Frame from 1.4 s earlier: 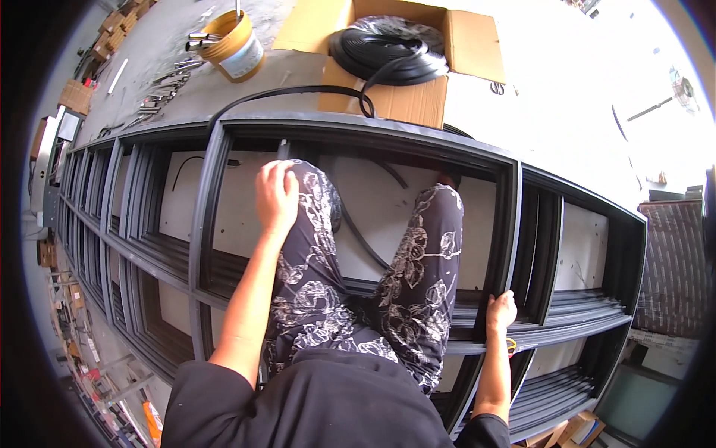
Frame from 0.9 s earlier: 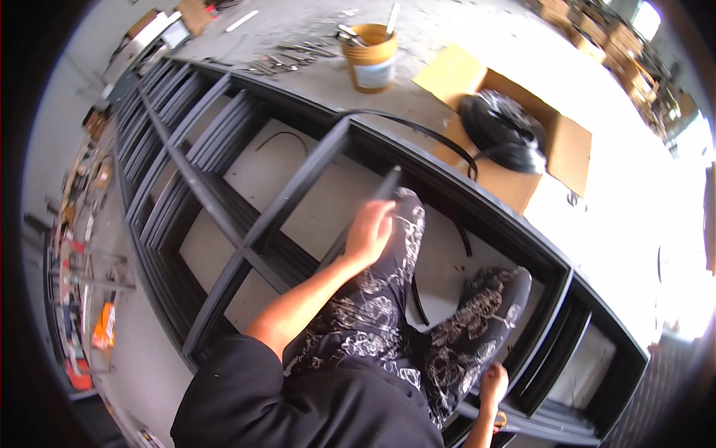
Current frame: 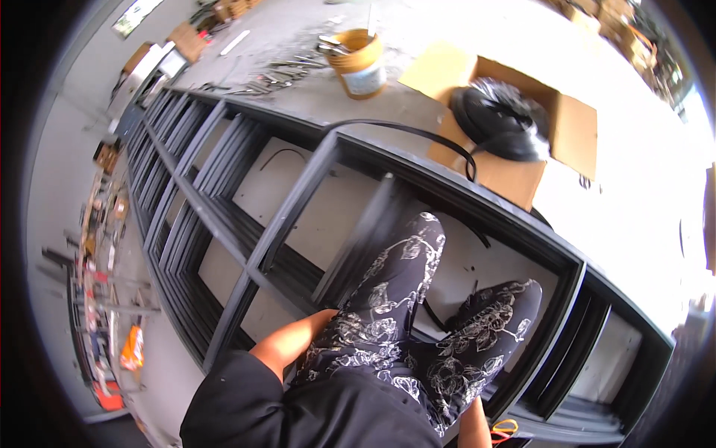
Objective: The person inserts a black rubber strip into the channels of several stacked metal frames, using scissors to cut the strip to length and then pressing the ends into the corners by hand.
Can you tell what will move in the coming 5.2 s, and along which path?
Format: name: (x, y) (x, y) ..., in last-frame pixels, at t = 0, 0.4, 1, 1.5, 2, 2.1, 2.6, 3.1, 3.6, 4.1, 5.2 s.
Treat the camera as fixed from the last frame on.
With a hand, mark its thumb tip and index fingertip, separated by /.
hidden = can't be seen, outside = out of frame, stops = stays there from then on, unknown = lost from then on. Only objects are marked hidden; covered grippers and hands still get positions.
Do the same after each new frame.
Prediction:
cut length of black rubber strip: (428, 311) (428, 311) (428, 311) (428, 311) (428, 311) (428, 311) (428, 311) (428, 311) (428, 311) (428, 311) outside
left hand: (361, 305)/(366, 306) (413, 158)/(414, 160) (446, 279)/(452, 275) (556, 260)/(548, 253) (641, 203)/(637, 182) (637, 198)/(636, 173) (544, 194)/(554, 161) (486, 245)/(488, 247) (475, 269)/(478, 274) (464, 272)/(467, 278) (397, 270)/(392, 286)
right hand: (450, 368)/(452, 366) (421, 407)/(423, 407) (332, 365)/(330, 363) (341, 256)/(341, 252) (450, 157)/(446, 155) (452, 150)/(448, 147) (409, 145)/(407, 142) (395, 174)/(393, 171) (392, 230)/(389, 226) (403, 280)/(400, 277) (187, 331)/(203, 343)

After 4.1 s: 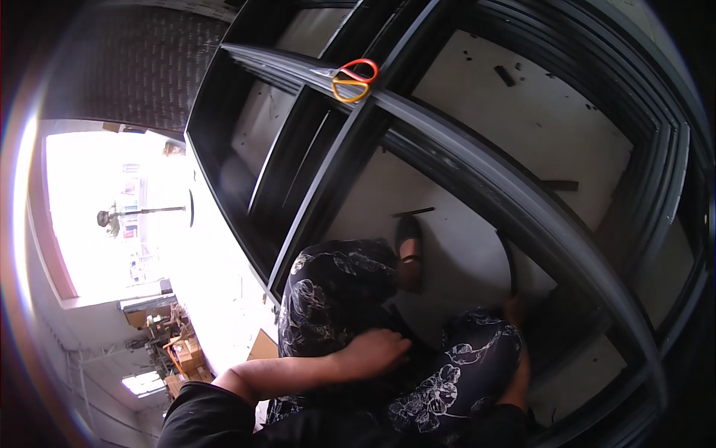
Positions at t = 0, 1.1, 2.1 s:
cut length of black rubber strip: (512, 271) hidden (653, 279)
left hand: (403, 360)/(403, 347) (471, 425)/(487, 409) outside

